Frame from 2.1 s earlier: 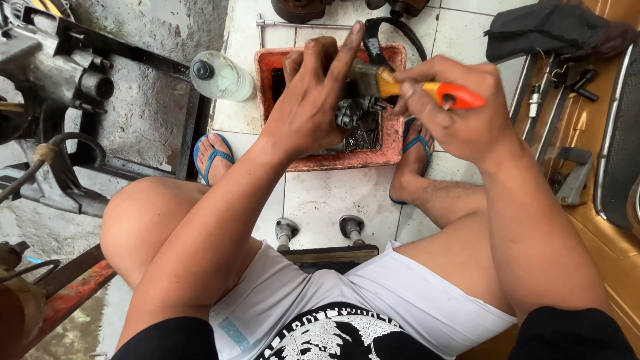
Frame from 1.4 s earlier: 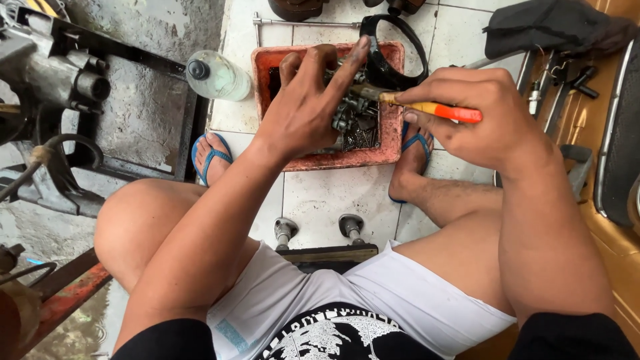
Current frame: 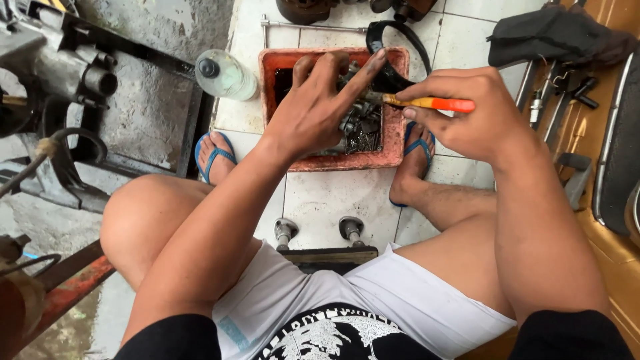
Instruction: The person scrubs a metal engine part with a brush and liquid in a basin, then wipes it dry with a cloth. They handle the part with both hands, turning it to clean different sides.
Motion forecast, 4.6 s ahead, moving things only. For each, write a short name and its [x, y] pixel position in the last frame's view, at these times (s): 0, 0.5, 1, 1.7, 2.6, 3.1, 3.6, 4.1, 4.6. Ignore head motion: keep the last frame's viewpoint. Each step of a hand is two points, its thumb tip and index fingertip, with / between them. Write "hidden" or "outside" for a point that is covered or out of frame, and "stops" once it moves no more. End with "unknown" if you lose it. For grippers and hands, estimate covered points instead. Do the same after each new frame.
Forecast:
grey metal carburetor: [352, 104] [351, 102] [355, 103] [351, 107] [351, 98] [339, 82] [344, 85] stops
paintbrush with yellow and orange handle: [416, 101] [414, 102] [413, 101] [410, 124] [434, 85] [434, 85] [430, 75] [424, 82] [424, 65]
left hand: [322, 110]/[380, 55] [320, 105]/[377, 51] [322, 111]/[380, 54] [316, 106]/[377, 49] [337, 122]/[362, 41] [345, 109]/[336, 23] [351, 114]/[343, 26] [350, 115]/[340, 20] [349, 114]/[331, 26]
right hand: [403, 111]/[398, 99] [401, 111]/[394, 101] [405, 110]/[398, 96] [402, 131]/[397, 120] [424, 83]/[425, 80] [424, 86]/[425, 81] [419, 71]/[420, 69] [406, 84]/[411, 74] [409, 66]/[410, 58]

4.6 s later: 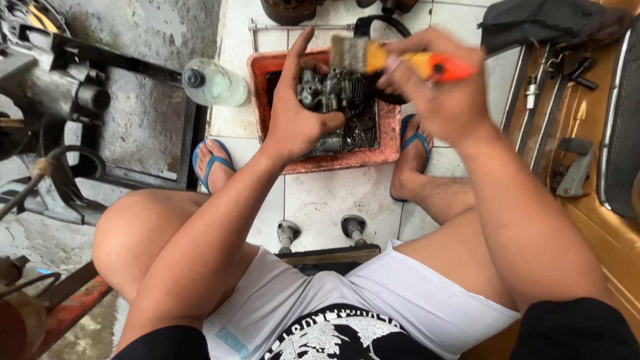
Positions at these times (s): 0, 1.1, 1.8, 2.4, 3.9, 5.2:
grey metal carburetor: [326, 91] [317, 80] [316, 81] [315, 82] [330, 72] [341, 70]
paintbrush with yellow and orange handle: [402, 61] [415, 65] [389, 105] [370, 109] [392, 101] [382, 106]
left hand: [333, 115]/[307, 27] [330, 98]/[312, 44] [310, 51]/[323, 63] [300, 46]/[314, 52] [336, 97]/[331, 69] [331, 105]/[341, 70]
right hand: [387, 63]/[387, 54] [400, 54]/[403, 56] [391, 111]/[376, 107] [368, 119]/[359, 107] [363, 91]/[361, 76] [357, 104]/[360, 79]

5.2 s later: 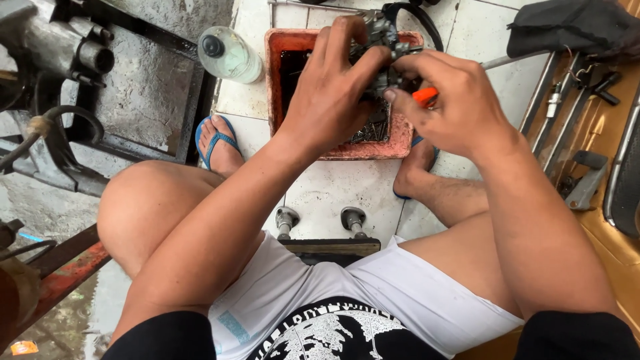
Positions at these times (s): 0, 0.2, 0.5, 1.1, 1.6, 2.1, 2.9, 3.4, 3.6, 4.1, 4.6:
grey metal carburetor: [378, 55] [380, 53] [376, 53] [392, 41] [390, 40] [383, 43] [392, 45] [349, 56] [354, 61] [351, 66] [351, 69]
paintbrush with yellow and orange handle: [415, 98] [417, 101] [425, 97] [455, 123] [455, 134] [440, 128] [431, 104] [484, 71] [482, 47] [428, 94] [408, 105]
left hand: [361, 92]/[380, 54] [361, 92]/[386, 52] [375, 86]/[375, 47] [395, 69]/[394, 41] [389, 75]/[389, 43] [388, 74]/[381, 45] [381, 68]/[383, 48] [370, 77]/[346, 57] [372, 36]/[353, 44] [350, 15]/[343, 49] [349, 22]/[351, 46]
right hand: [389, 94]/[396, 67] [391, 95]/[401, 64] [391, 81]/[395, 56] [398, 90]/[419, 59] [399, 91]/[415, 85] [394, 80]/[409, 78] [388, 86]/[409, 59] [498, 31]/[470, 25] [481, 25]/[464, 25] [411, 107]/[406, 95] [401, 115]/[387, 107]

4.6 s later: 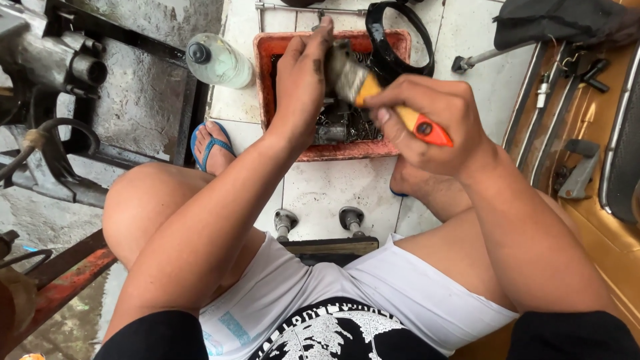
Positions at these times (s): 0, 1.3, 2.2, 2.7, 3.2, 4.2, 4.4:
grey metal carburetor: [333, 70] [346, 64] [331, 58] [331, 59] [319, 63] [315, 56] [316, 55]
paintbrush with yellow and orange handle: [388, 102] [407, 109] [413, 100] [419, 89] [394, 120] stops
left hand: [327, 24]/[332, 47] [345, 33]/[335, 65] [335, 37]/[331, 50] [324, 37]/[324, 51] [295, 31]/[308, 37] [288, 22]/[290, 39] [287, 20]/[292, 39]
right hand: [382, 112]/[368, 105] [386, 110]/[382, 104] [405, 98]/[400, 89] [413, 89]/[406, 79] [394, 124]/[380, 121] [388, 114]/[382, 107] [384, 119]/[380, 114]

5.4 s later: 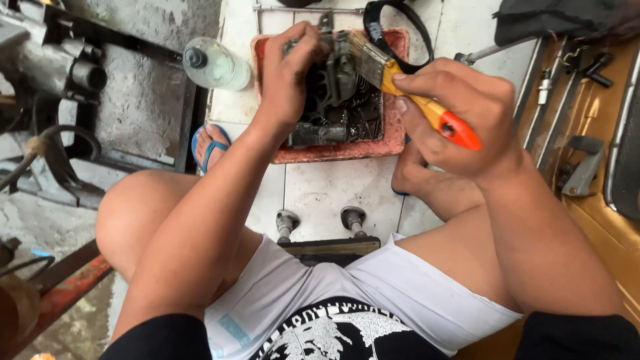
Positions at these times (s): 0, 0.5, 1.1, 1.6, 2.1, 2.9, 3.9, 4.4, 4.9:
grey metal carburetor: [333, 68] [351, 76] [343, 86] [345, 87] [344, 85] [361, 85] stops
paintbrush with yellow and orange handle: [413, 93] [451, 65] [419, 75] [410, 75] [417, 75] [426, 88] [452, 67] [446, 75] [439, 75]
left hand: [320, 35]/[320, 57] [345, 70]/[334, 79] [338, 54]/[344, 71] [344, 54]/[355, 57] [372, 108]/[337, 46] [331, 99]/[372, 49] [331, 110]/[366, 51] [334, 102]/[377, 57] [329, 103]/[379, 62]
right hand: [401, 96]/[399, 84] [434, 58]/[434, 53] [410, 76]/[411, 65] [396, 78]/[397, 67] [401, 76]/[402, 64] [396, 88]/[400, 80] [421, 77]/[429, 61] [420, 95]/[418, 77] [428, 91]/[424, 76]

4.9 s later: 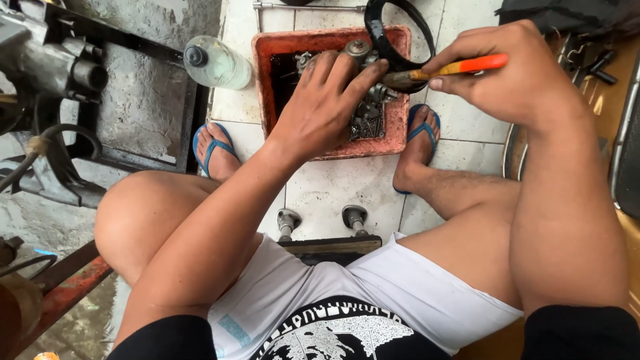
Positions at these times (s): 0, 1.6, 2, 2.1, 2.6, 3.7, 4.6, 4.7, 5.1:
grey metal carburetor: [364, 85] [406, 82] [430, 66] [435, 62] [430, 30] [395, 39] [400, 51] [408, 42] [426, 23]
paintbrush with yellow and orange handle: [442, 71] [311, 109] stops
dark grey cloth: [568, 15] hidden hidden hidden outside [423, 18] outside outside outside
left hand: [330, 100]/[381, 58] [412, 107]/[409, 68] [440, 96]/[435, 53] [446, 91]/[440, 48] [450, 55]/[431, 11] [381, 23]/[401, 23] outside outside/[367, 7] [370, 37]/[380, 55]

